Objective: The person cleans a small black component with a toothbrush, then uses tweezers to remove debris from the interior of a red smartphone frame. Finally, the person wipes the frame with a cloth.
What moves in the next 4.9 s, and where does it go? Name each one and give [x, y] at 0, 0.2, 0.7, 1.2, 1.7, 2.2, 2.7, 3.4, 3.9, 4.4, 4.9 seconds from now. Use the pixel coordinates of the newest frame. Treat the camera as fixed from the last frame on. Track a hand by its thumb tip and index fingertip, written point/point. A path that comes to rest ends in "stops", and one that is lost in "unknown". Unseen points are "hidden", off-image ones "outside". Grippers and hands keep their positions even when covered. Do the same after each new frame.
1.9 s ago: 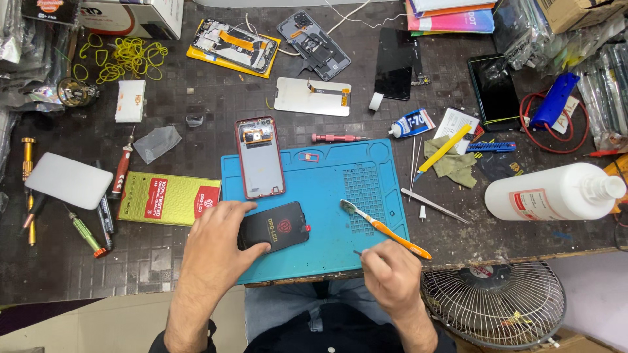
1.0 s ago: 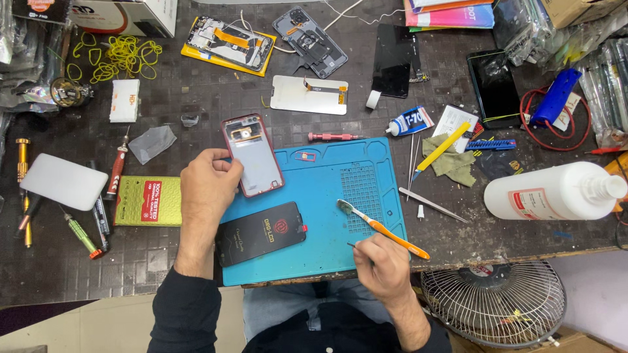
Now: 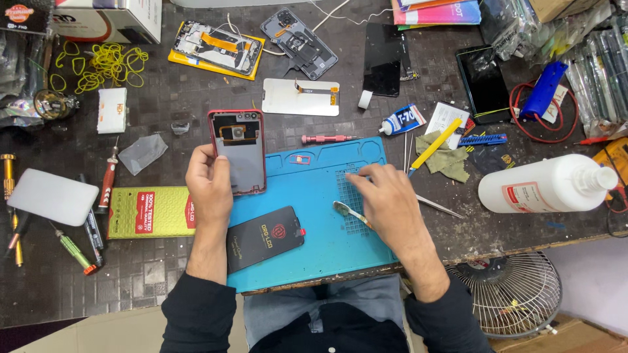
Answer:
red smartphone back frame: [237, 152] [230, 154] [228, 153] [222, 150] [218, 148] [217, 148] [216, 148] [215, 146] [208, 145] [207, 150] [238, 175]
silver tweezers: [432, 204] [432, 204] [439, 195] [500, 189] [479, 199] [466, 176] [461, 170] [462, 169] [474, 277] [468, 292] [406, 281]
small black component: hidden hidden hidden hidden hidden hidden hidden hidden hidden [430, 275] [344, 267]
left hand: [222, 157]/[225, 152] [215, 161]/[221, 153] [215, 160]/[220, 151] [211, 156]/[216, 143] [207, 154]/[212, 140] [206, 156]/[211, 142] [205, 156]/[209, 142] [205, 156]/[210, 142] [199, 157]/[201, 133] [199, 158]/[213, 130] [212, 181]/[254, 140]
right hand: [366, 193]/[351, 177] [422, 186]/[418, 172] [444, 209]/[451, 196] [468, 205]/[471, 198] [458, 205]/[453, 201] [449, 178]/[446, 178] [443, 175]/[438, 175] [447, 174]/[442, 175] [448, 282]/[467, 275] [451, 310]/[472, 305] [376, 295]/[379, 277]

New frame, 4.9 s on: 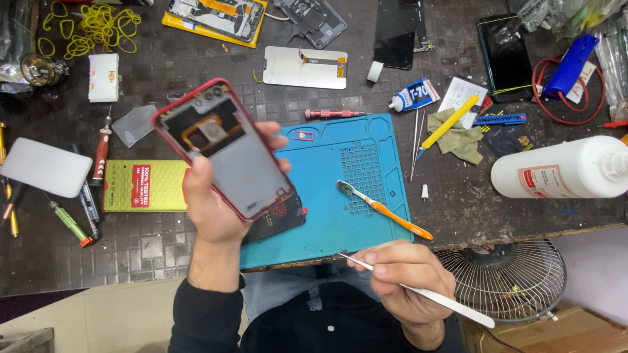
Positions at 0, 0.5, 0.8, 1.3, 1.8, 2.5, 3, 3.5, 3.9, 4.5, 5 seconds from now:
red smartphone back frame: [226, 152] [295, 206] [303, 209] [309, 212] [313, 213] [313, 209] [319, 209] [320, 209] [322, 209] [321, 209] [307, 205]
silver tweezers: [412, 287] [397, 297] [400, 295] [402, 294] [405, 287] [418, 273] [414, 277] [416, 279] [413, 278] [415, 280] [409, 302]
left hand: [195, 160]/[246, 112] [225, 241]/[343, 171] [236, 245]/[353, 173] [241, 251]/[358, 176] [244, 253]/[350, 176] [245, 248]/[367, 183] [254, 250]/[364, 173] [258, 252]/[363, 175] [261, 252]/[363, 173] [258, 252]/[362, 172] [247, 253]/[358, 171]
right hand: [376, 284]/[380, 265] [356, 291]/[365, 273] [358, 290]/[366, 272] [357, 293]/[365, 273] [361, 288]/[366, 270] [382, 280]/[381, 256] [365, 286]/[368, 263] [364, 286]/[367, 264] [363, 283]/[366, 262] [359, 283]/[365, 265] [354, 298]/[364, 271]

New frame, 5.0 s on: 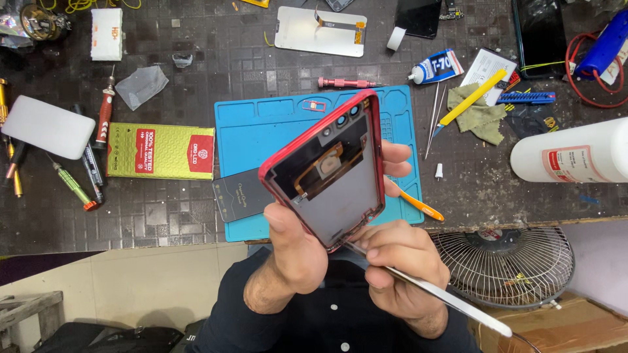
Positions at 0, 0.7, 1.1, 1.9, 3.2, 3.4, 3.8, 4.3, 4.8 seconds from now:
red smartphone back frame: [329, 175] [331, 166] [324, 112] [343, 111] [352, 123] [354, 125] [346, 127] [323, 138] [186, 155]
black ORG-LCD phone screen: [247, 193] [247, 193] [247, 193] [247, 193] [247, 193] [247, 193] [247, 193] [247, 193] [268, 198]
silver tweezers: [426, 286] [439, 249] [420, 187] [417, 201] [429, 211] [434, 211] [421, 217] [476, 207] [344, 185]
left hand: [263, 220]/[383, 143] [260, 207]/[379, 142] [262, 107]/[368, 92] [276, 115]/[387, 98] [286, 143]/[392, 112] [282, 133]/[398, 100] [276, 135]/[393, 111] [265, 136]/[360, 108] [114, 184]/[193, 108]
right hand: [366, 277]/[378, 251] [377, 242]/[385, 224] [370, 192]/[372, 180] [358, 201]/[370, 190] [370, 215]/[377, 200] [376, 214]/[379, 200] [360, 219]/[371, 204] [440, 214]/[417, 200] [283, 214]/[287, 169]

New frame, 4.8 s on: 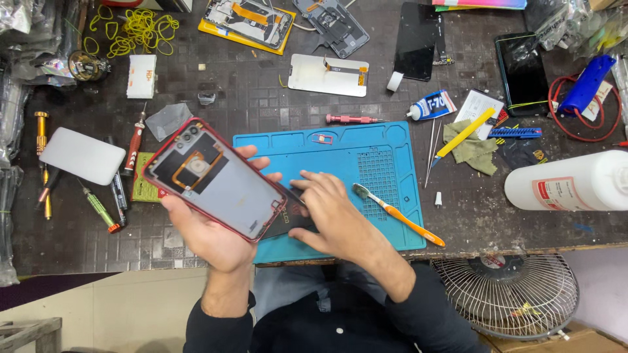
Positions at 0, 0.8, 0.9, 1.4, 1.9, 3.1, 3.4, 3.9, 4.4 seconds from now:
red smartphone back frame: [214, 180] [130, 211] [127, 213] [84, 229] [60, 246] [320, 190] [316, 190] [325, 174] [329, 166]
black ORG-LCD phone screen: [286, 216] [264, 226] [264, 226] [253, 196] [168, 180] stops
silver tweezers: [350, 208] [244, 193] [244, 192] [254, 144] [155, 131] [409, 201] [467, 173] [455, 166] [422, 201]
orange and white toothbrush: [397, 215] [397, 215] [397, 215] [397, 215] [397, 215] [397, 205] [447, 180] [443, 179] [445, 184]
left hand: [156, 204]/[220, 141] [48, 257]/[125, 167] [55, 264]/[115, 168] [2, 297]/[61, 192] outside/[28, 208] [322, 230]/[330, 164] [308, 222]/[331, 163] [335, 185]/[353, 154] [331, 173]/[359, 146]
right hand: [293, 236]/[297, 194] [268, 240]/[263, 203] [263, 228]/[262, 204] [252, 183]/[263, 167] [164, 172]/[178, 149] [401, 214]/[408, 211] [447, 190]/[455, 187] [433, 186]/[448, 192] [400, 202]/[397, 195]

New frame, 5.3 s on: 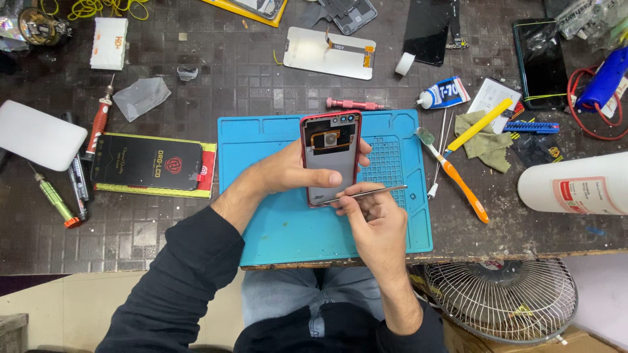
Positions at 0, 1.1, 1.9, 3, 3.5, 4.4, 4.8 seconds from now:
red smartphone back frame: [331, 159] [324, 180] [334, 165] stops
silver tweezers: [363, 193] [352, 208] [367, 197] [375, 205] [377, 202] [371, 202] [368, 205]
left hand: [339, 183]/[362, 143] [332, 204]/[354, 165] [346, 191]/[367, 151] [343, 179]/[362, 145] [351, 196]/[366, 154] [347, 207]/[365, 159] [347, 208]/[366, 160]
right hand: [343, 197]/[347, 190] [335, 214]/[338, 207] [348, 201]/[351, 192] [355, 209]/[362, 199] [358, 206]/[364, 197] [351, 207]/[357, 198] [345, 210]/[353, 201]

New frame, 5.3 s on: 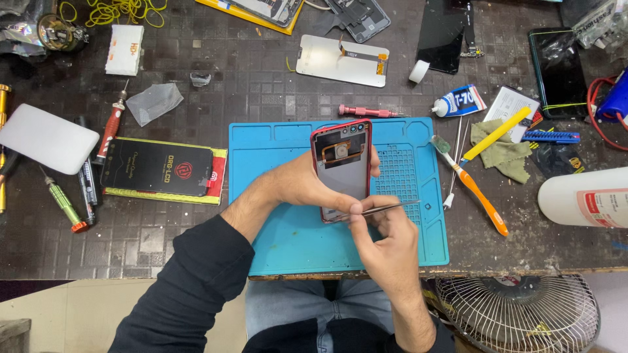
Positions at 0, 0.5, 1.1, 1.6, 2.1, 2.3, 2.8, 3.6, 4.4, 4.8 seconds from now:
silver tweezers: [376, 210] [378, 210] [384, 210] [391, 209] [385, 209] stops

